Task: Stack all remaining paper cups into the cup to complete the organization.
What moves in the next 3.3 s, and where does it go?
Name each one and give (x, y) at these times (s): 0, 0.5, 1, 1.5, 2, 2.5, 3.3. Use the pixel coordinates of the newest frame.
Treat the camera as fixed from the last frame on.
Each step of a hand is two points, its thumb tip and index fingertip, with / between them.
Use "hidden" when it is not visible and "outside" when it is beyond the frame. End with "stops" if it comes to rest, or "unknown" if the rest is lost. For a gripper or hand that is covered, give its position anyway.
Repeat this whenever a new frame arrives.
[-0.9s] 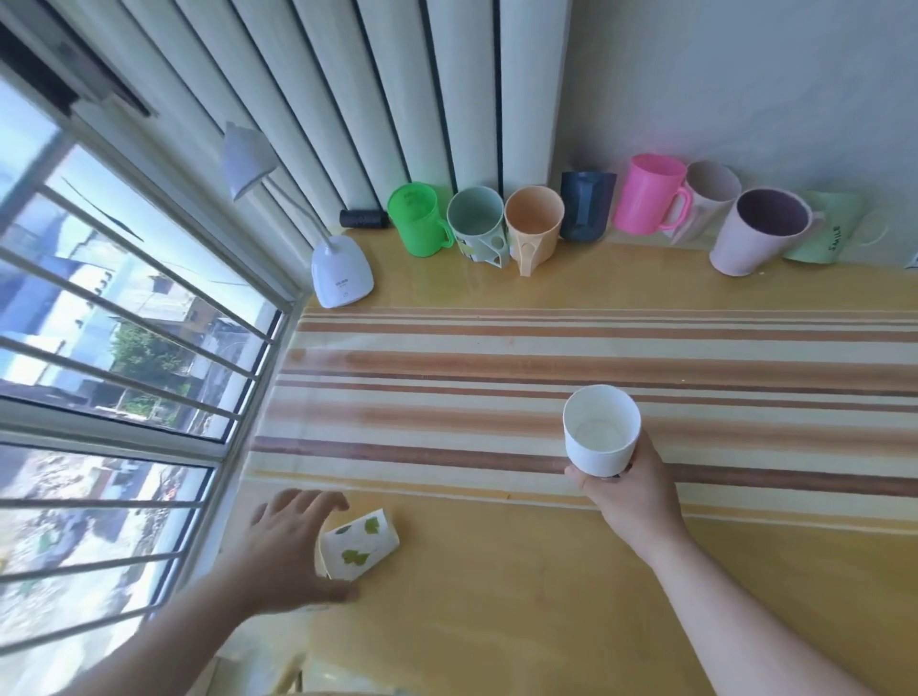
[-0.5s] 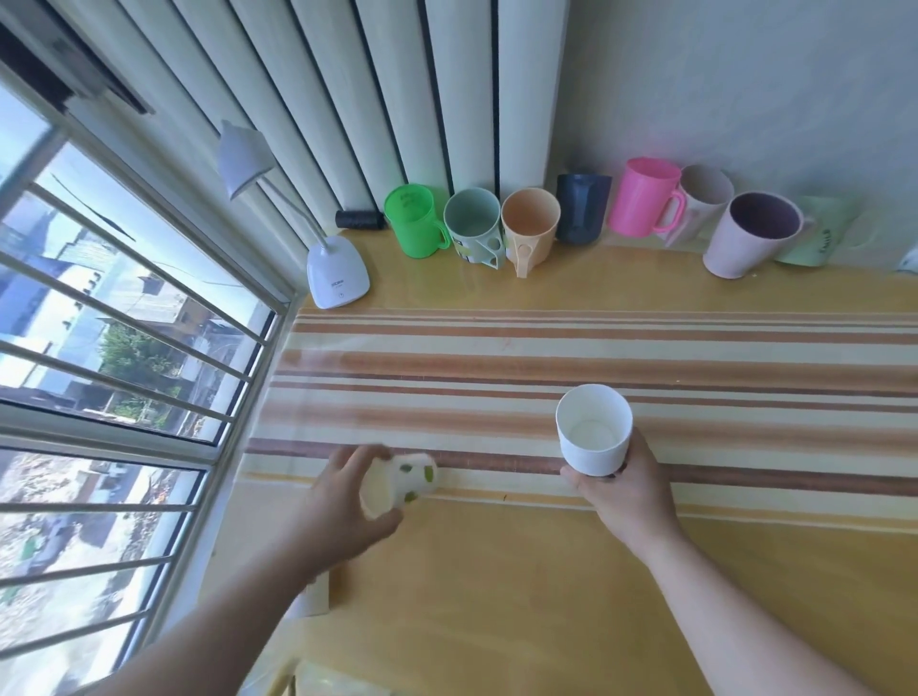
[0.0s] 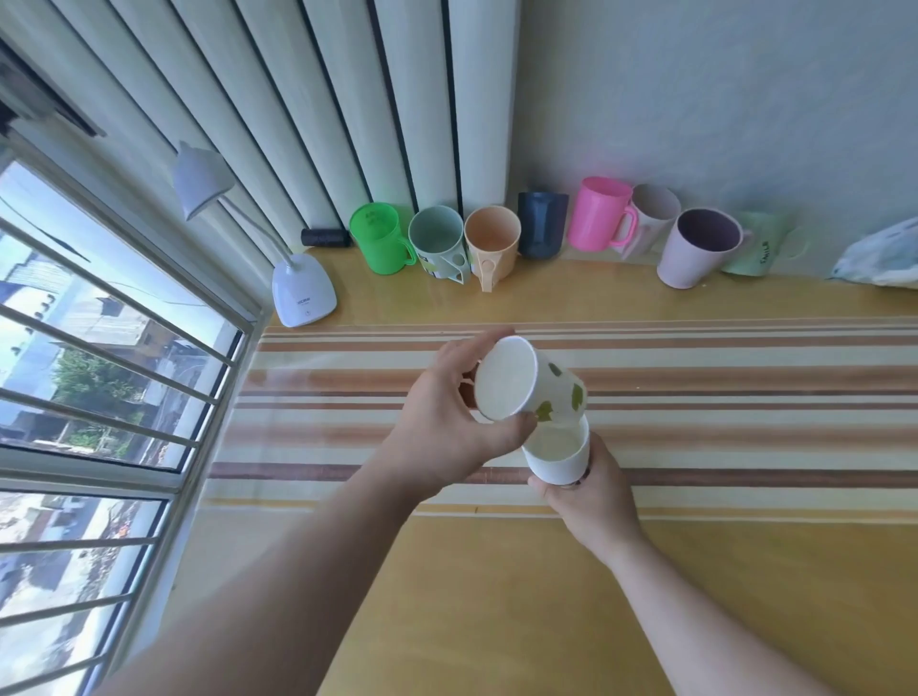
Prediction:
white paper cup stack: (556, 452) (561, 472) (556, 467) (559, 466) (569, 473) (571, 458) (602, 400)
paper cup with green leaf print: (528, 385) (557, 436) (550, 431) (556, 430) (574, 457) hidden hidden
paper cup with green leaf print: (259, 607) (259, 607) (240, 603) (485, 400) (575, 423) (588, 409) (647, 352)
left hand: (532, 420)/(517, 335) (556, 485)/(523, 380) (285, 647)/(211, 612) (493, 433)/(446, 384) (562, 465)/(544, 383) (573, 464)/(548, 391) (620, 404)/(593, 348)
right hand: (530, 480)/(551, 435) (536, 482)/(550, 438) (527, 481)/(550, 439) (530, 478)/(553, 437) (536, 486)/(551, 441) (547, 462)/(557, 426) (582, 408)/(599, 374)

